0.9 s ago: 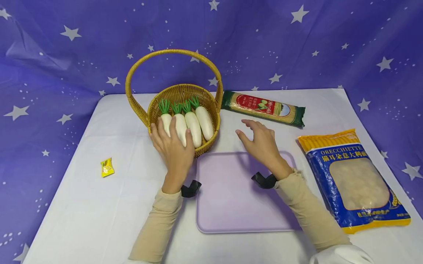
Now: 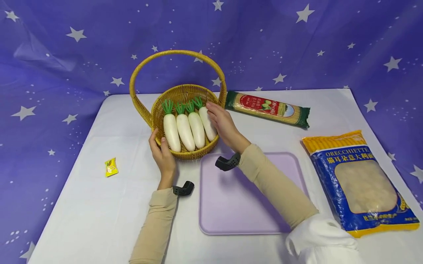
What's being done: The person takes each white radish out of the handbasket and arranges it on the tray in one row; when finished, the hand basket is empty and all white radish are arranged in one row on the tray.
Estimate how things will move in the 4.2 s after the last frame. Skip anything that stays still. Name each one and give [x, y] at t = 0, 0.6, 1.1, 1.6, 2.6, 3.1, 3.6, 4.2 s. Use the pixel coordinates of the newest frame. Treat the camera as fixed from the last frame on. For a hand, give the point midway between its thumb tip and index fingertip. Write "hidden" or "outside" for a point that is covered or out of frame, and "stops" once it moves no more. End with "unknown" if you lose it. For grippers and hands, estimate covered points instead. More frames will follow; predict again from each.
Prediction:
white radish with green leaves: [208, 123] [206, 118] [205, 122] [202, 120] [205, 153] [212, 200] [206, 199] [207, 199]
right hand: [207, 103] [202, 108] [206, 112] [200, 113] [201, 153] [208, 202] [198, 201] [205, 199]

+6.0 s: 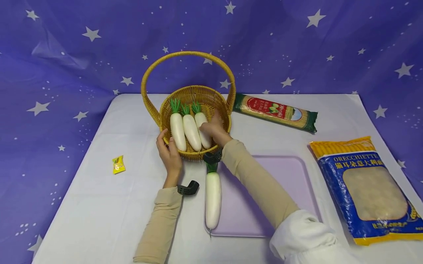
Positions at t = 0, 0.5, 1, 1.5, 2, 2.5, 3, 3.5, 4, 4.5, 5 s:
white radish with green leaves: [202, 129] [200, 126] [194, 123] [202, 123] [233, 177] [240, 199] stops
right hand: [208, 117] [196, 115] [192, 114] [204, 115] [232, 172] [237, 195] [235, 196] [238, 199] [239, 199] [239, 199] [241, 156]

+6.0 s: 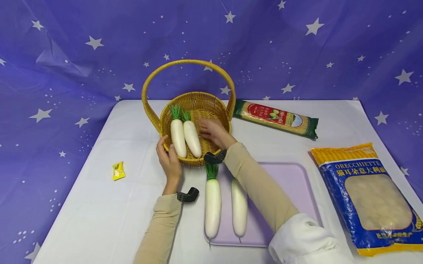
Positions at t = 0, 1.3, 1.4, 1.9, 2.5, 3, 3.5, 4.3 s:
white radish with green leaves: [192, 138] [188, 135] [189, 133] [228, 140] [276, 199] [275, 207] [273, 207] [270, 191]
right hand: [198, 118] [185, 128] [187, 125] [229, 135] [274, 197] [271, 206] [269, 209] [275, 192]

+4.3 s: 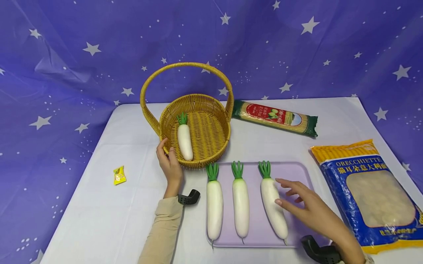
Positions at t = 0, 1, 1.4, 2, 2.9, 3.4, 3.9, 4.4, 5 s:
white radish with green leaves: [185, 142] [185, 142] [185, 142] [183, 144] [181, 143] [180, 136] [232, 156] [302, 195] [311, 209]
right hand: [275, 192] [202, 123] [195, 117] [188, 132] [179, 134] [181, 128] [229, 155] [296, 194] [305, 208]

